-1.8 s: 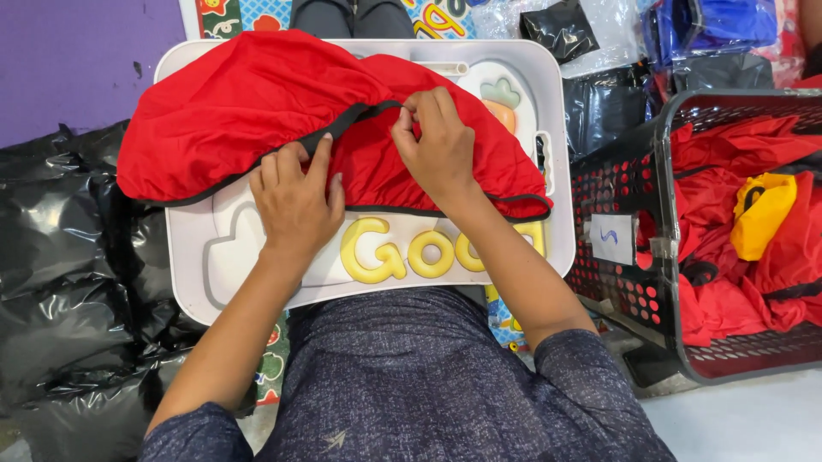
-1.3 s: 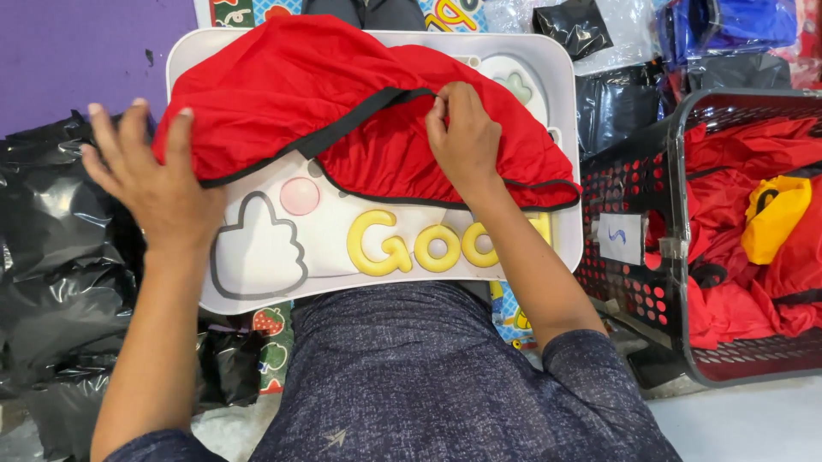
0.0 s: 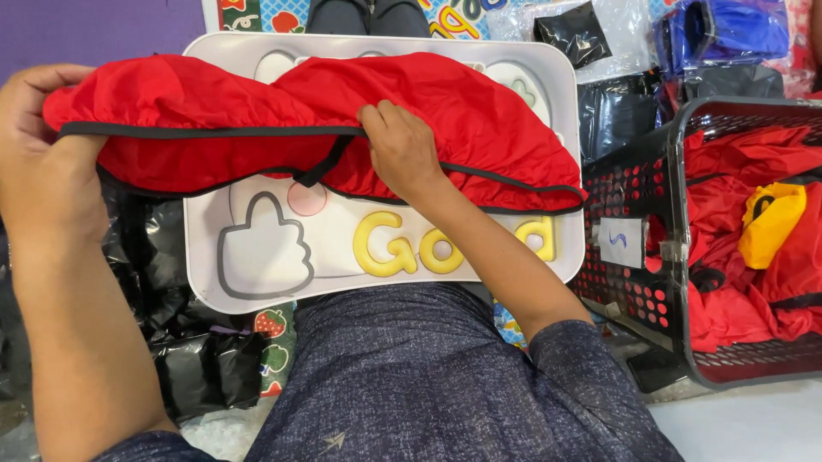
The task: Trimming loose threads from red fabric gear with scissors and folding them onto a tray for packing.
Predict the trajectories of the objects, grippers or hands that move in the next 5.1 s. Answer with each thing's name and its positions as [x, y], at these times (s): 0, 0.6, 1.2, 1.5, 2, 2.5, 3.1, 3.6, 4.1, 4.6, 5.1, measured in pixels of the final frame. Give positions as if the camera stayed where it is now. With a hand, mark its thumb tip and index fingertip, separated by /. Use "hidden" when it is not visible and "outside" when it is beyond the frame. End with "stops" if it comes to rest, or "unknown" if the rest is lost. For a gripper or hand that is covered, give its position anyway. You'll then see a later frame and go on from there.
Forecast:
red fabric cover with black trim: [315, 115] [355, 129] [388, 117] [359, 118] [353, 126] [354, 133] [357, 126] [350, 129] [367, 132] [409, 128] [424, 116]
left hand: [120, 97]/[90, 75] [152, 206]/[137, 147] [333, 172]/[354, 146] [289, 164]/[312, 143] [389, 210]/[413, 193] [435, 261]/[450, 222] [434, 268]/[455, 220] [405, 227]/[412, 180] [423, 219]/[432, 174] [267, 85]/[267, 89] [237, 180]/[244, 170]
right hand: [381, 127]/[364, 120] [380, 152]/[373, 163] [367, 179]/[376, 158] [486, 210]/[503, 185] [503, 243]/[495, 239] [495, 161]/[500, 149] [520, 124]/[519, 138] [496, 166]/[490, 136] [491, 197]/[491, 166] [444, 213]/[430, 177] [397, 205]/[377, 182]

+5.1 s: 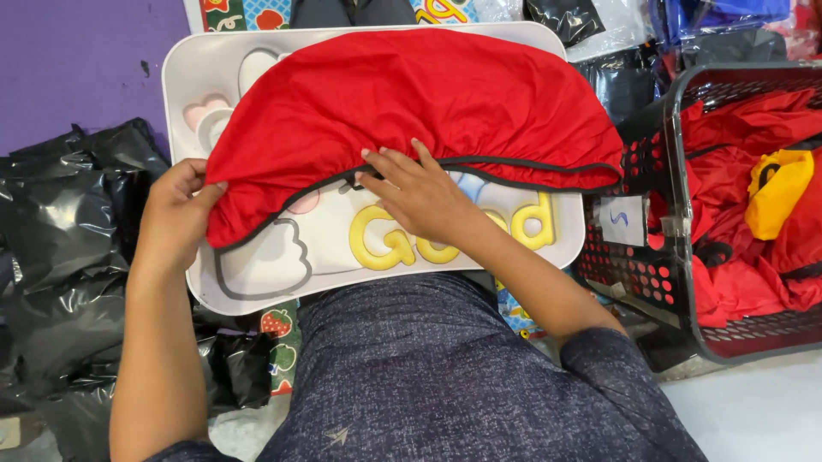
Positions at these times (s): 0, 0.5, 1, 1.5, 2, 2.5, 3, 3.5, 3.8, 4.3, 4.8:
red fabric cover with black trim: [405, 105] [393, 106] [381, 113] [405, 116] [390, 108] [346, 109] [313, 90] [320, 98] [311, 99] [354, 119] [340, 115]
small green scouring pad: hidden hidden hidden hidden hidden hidden [587, 219] [504, 148] [438, 173] [487, 54] [493, 72]
left hand: [220, 183]/[227, 173] [185, 188]/[206, 173] [192, 230]/[168, 191] [370, 231]/[377, 191] [379, 191]/[381, 172] [426, 225]/[433, 203] [433, 215]/[414, 178] [432, 225]/[419, 167] [432, 227]/[418, 166] [455, 245]/[455, 192] [386, 206]/[369, 153]
right hand: [384, 198]/[362, 176] [320, 194]/[311, 171] [326, 217]/[317, 193] [545, 160]/[562, 133] [545, 223]/[550, 224] [500, 267]/[515, 252] [582, 221]/[588, 214] [521, 156]/[503, 147] [468, 165]/[447, 151] [491, 70]/[486, 48] [489, 83]/[491, 54]

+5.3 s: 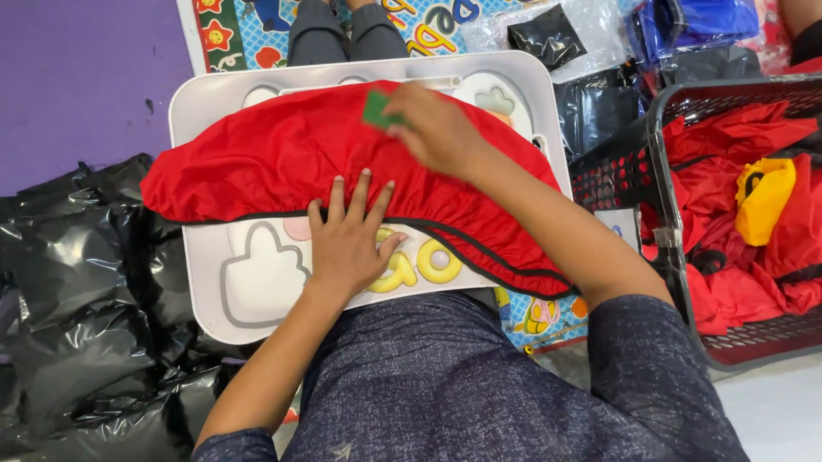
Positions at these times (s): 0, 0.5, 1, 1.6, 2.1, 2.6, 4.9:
red fabric cover with black trim: [353, 148] [372, 165] [378, 163] [388, 163] [382, 163] [388, 167] [345, 102]
small green scouring pad: [380, 110] [389, 107] [308, 100] [382, 119] [543, 138] [597, 201] hidden
left hand: [403, 235]/[390, 183] [210, 201]/[192, 189] [218, 206]/[212, 193] [195, 197]/[202, 198] [166, 206]/[163, 191] [198, 211]/[157, 183] unknown
right hand: [402, 117]/[399, 108] [394, 123]/[390, 111] [330, 110]/[318, 107] [402, 126]/[390, 126] [556, 148]/[545, 143] [557, 224]/[598, 195] [530, 194]/[544, 160]

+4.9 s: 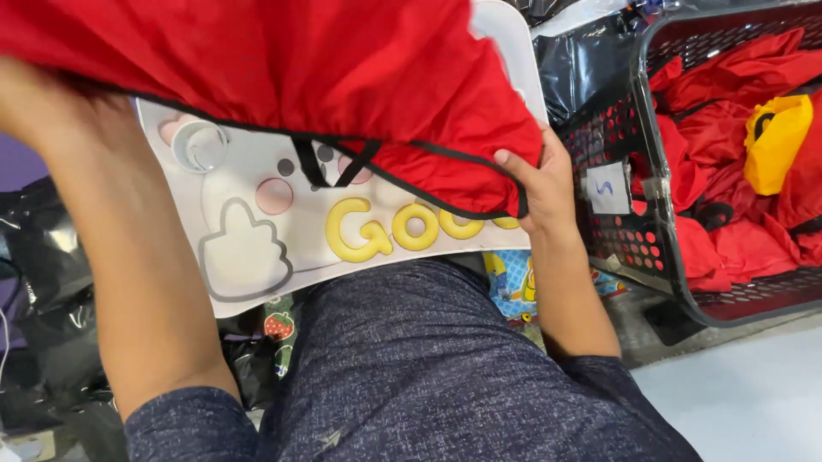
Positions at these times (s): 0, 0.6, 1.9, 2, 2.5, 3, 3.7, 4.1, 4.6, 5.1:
red fabric cover with black trim: [295, 71] [287, 123] [296, 125] [294, 128] [308, 135] [300, 128] [318, 143] [307, 152] [306, 150] [329, 135]
small green scouring pad: hidden [545, 127] [495, 193] [476, 187] [509, 90] [442, 132] [355, 122] [317, 144] [264, 51] [142, 123]
right hand: [497, 153]/[514, 117] [501, 164]/[542, 124] [493, 207]/[489, 195] [496, 187]/[491, 179] [501, 111]/[497, 105] [447, 137]/[442, 129] [362, 133]/[358, 119] [320, 128]/[312, 111] [274, 66]/[267, 49] [168, 125]/[156, 110]

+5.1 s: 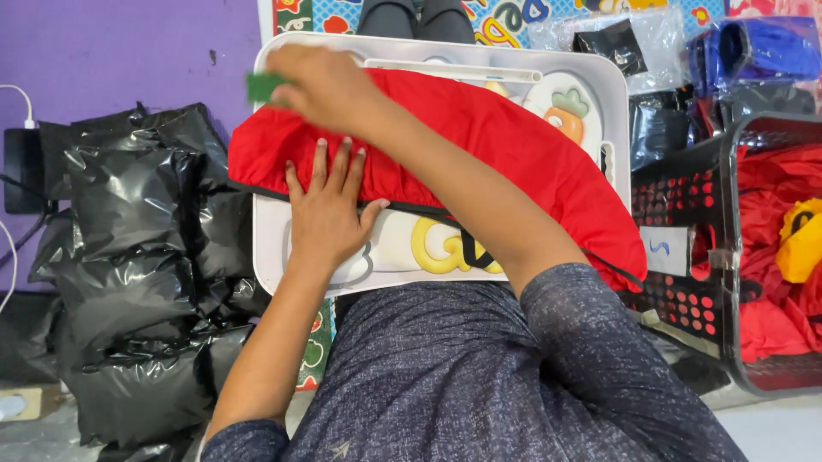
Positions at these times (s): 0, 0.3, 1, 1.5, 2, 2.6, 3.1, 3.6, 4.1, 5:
red fabric cover with black trim: [443, 141] [438, 160] [474, 157] [429, 150] [427, 152] [430, 155] [432, 160] [441, 161] [442, 156] [473, 158]
small green scouring pad: [265, 87] [356, 61] [662, 198] hidden hidden hidden hidden hidden hidden hidden
left hand: [385, 200]/[358, 153] [380, 201]/[359, 153] [360, 181]/[345, 148] [209, 124]/[210, 129] [226, 156]/[227, 156] [200, 156]/[215, 152] [212, 170]/[215, 161] [266, 214]/[241, 201] [413, 208]/[413, 190] [531, 201]/[526, 210]
right hand: [287, 96]/[282, 79] [368, 77]/[368, 59] [669, 213]/[678, 193] [603, 247]/[604, 238] [573, 276]/[574, 268] [601, 275]/[618, 244] [652, 246]/[654, 215] [677, 233]/[680, 226] [694, 222]/[698, 206] [722, 227]/[722, 215]

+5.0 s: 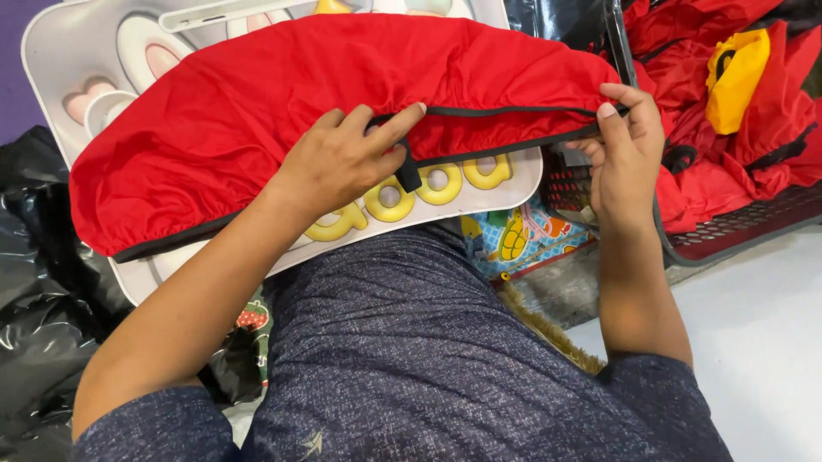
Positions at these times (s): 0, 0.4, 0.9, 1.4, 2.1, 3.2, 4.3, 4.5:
red fabric cover with black trim: [340, 103] [338, 92] [338, 96] [332, 95] [338, 90] [335, 91] [328, 91] [327, 96]
left hand: [386, 139]/[385, 150] [403, 135]/[388, 97] [382, 135]/[389, 120] [403, 141]/[394, 122] [410, 97]/[415, 100] [401, 101]/[405, 103] [407, 167]/[399, 95] [403, 131]/[398, 98]
right hand: [604, 106]/[604, 92] [595, 113]/[595, 97] [590, 124]/[634, 111] [581, 121]/[623, 104] [587, 129]/[623, 113] [582, 131]/[612, 118] stops

